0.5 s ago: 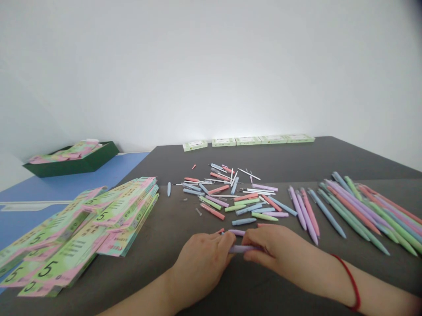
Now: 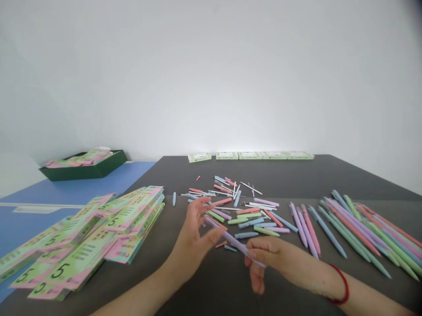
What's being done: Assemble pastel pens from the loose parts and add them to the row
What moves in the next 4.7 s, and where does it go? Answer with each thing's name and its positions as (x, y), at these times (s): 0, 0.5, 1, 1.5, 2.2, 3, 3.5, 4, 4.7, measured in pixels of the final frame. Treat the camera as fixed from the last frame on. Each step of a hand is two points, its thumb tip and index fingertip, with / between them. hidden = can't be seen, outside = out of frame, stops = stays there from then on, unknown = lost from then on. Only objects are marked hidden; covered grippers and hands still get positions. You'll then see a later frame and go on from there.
purple pen: (234, 241) (214, 248) (222, 262) (221, 261) (224, 252) (234, 255) (226, 235) (226, 232) hidden
left hand: (223, 224)/(215, 204) (198, 220)/(206, 246) (202, 220)/(207, 245) (203, 218)/(208, 246) (203, 213)/(220, 222) (215, 220)/(221, 222) (203, 213)/(205, 214) (203, 213)/(204, 214) (219, 230)/(227, 224)
right hand: (245, 252)/(247, 268) (230, 275)/(229, 280) (230, 265)/(228, 289) (228, 270)/(226, 286) (231, 268)/(227, 277) (238, 259)/(234, 282) (245, 252)/(251, 260) (243, 243)/(251, 267) unknown

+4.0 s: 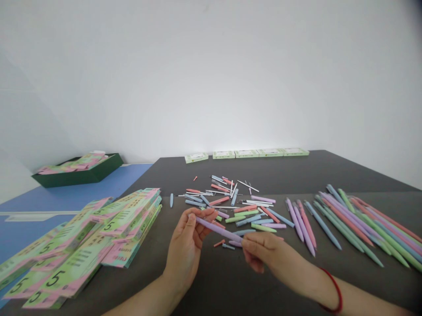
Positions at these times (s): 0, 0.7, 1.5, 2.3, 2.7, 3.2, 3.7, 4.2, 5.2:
purple pen tip section: (236, 244) (236, 244) (236, 244) (243, 243) (240, 243) (236, 243) (239, 242) (239, 242) (241, 257)
white ink refill: hidden hidden hidden hidden hidden hidden hidden (264, 235) (259, 257)
left hand: (199, 213)/(200, 215) (215, 230)/(223, 223) (213, 230)/(223, 226) (232, 257)/(244, 244) (232, 251)/(241, 246) (224, 249)/(233, 244) (231, 263)/(241, 268) (228, 252)/(235, 254) (230, 263)/(241, 268)

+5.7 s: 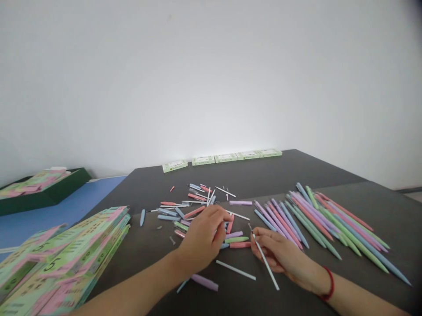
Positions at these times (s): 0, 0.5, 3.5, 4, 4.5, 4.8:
purple pen barrel: (241, 203) (240, 201) hidden hidden (219, 285) (217, 274)
white ink refill: (264, 258) (262, 254) hidden hidden hidden (229, 239)
left hand: (221, 230)/(233, 232) (236, 200)/(236, 200) unknown
right hand: (253, 237)/(256, 246) (251, 236)/(251, 242) (203, 197)/(204, 193) (190, 205)/(190, 200) (192, 205)/(194, 206) (225, 252)/(221, 259)

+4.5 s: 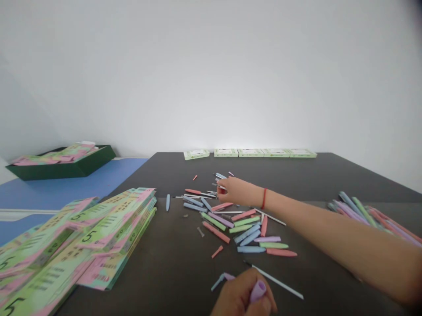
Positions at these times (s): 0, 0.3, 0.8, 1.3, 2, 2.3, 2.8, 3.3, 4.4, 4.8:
purple pen barrel: (257, 292) (257, 281) (256, 283) (259, 294) (246, 279) (253, 285) (258, 290) (258, 286) hidden hidden
white ink refill: hidden (283, 246) (284, 225) (289, 235) (300, 254) (300, 248) (300, 286) (301, 285) (267, 277) (268, 276)
small purple plunger: hidden hidden hidden hidden (270, 273) (269, 268) (267, 283) (272, 284) (258, 266) (258, 266)
left hand: (273, 295)/outside (265, 284)/(270, 303) (268, 289)/(269, 309) (271, 302)/(282, 312) (247, 255)/(264, 274) (264, 284)/(276, 311) (271, 299)/outside (269, 294)/(271, 303) (221, 261)/(219, 262) (223, 244)/(220, 244)
right hand: (220, 198)/(222, 199) (278, 261)/(274, 268) (264, 226)/(260, 231) (249, 194)/(250, 189) (272, 274)/(280, 284) (275, 258)/(278, 268) (277, 285)/(274, 295) (284, 280)/(281, 287) (271, 279)/(265, 276) (274, 278)/(265, 274)

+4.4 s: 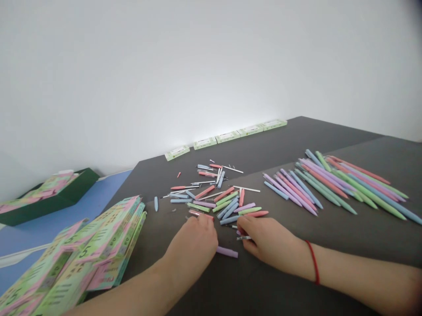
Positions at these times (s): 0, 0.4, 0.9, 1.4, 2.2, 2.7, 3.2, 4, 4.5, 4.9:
purple pen barrel: hidden hidden (213, 223) (220, 230) (215, 221) (219, 222) (219, 223) (219, 226) (224, 235) (222, 229)
white ink refill: (246, 238) (247, 236) (253, 221) (255, 220) (262, 216) (261, 215) (260, 214) (267, 227) (263, 232) (260, 224)
small purple plunger: (239, 232) (239, 232) (241, 227) (235, 228) (241, 217) (239, 219) (238, 218) (238, 228) (238, 232) (236, 228)
left hand: (206, 237)/(206, 239) (204, 224)/(204, 224) (211, 228)/(213, 229) (227, 235)/(227, 238) (228, 223)/(228, 226) (231, 224)/(232, 232) (231, 224)/(231, 228) (233, 227)/(233, 233) (233, 233)/(232, 242) (232, 228)/(231, 230)
right hand: (250, 238)/(245, 238) (252, 237)/(244, 236) (244, 229)/(244, 232) (237, 235)/(238, 235) (238, 222)/(240, 224) (235, 221)/(239, 224) (234, 221)/(238, 225) (240, 227)/(238, 232) (240, 232)/(241, 238) (238, 230)/(238, 236)

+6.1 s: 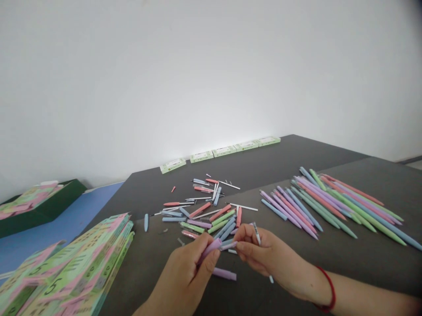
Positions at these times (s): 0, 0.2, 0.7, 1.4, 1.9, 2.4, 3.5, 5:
purple pen barrel: (210, 250) (210, 252) (212, 260) (210, 252) (210, 251) (218, 251) (231, 262) (226, 265)
white ink refill: (261, 247) (260, 244) (262, 250) (263, 251) (263, 245) (263, 243) (256, 243) (248, 262)
small purple plunger: (229, 246) (230, 251) (231, 255) (231, 253) (231, 244) (232, 241) hidden hidden
left hand: (219, 250)/(216, 265) (222, 253)/(218, 263) (220, 259)/(213, 274) (224, 253)/(217, 269) (223, 252)/(220, 261) (222, 254)/(218, 267) (239, 267)/(243, 279) (234, 268)/(242, 275)
right hand: (232, 246)/(237, 248) (234, 253)/(237, 254) (239, 257)/(239, 260) (238, 253)/(235, 261) (235, 242)/(236, 251) (242, 242)/(236, 245) (258, 210)/(252, 238) (239, 264)/(239, 266)

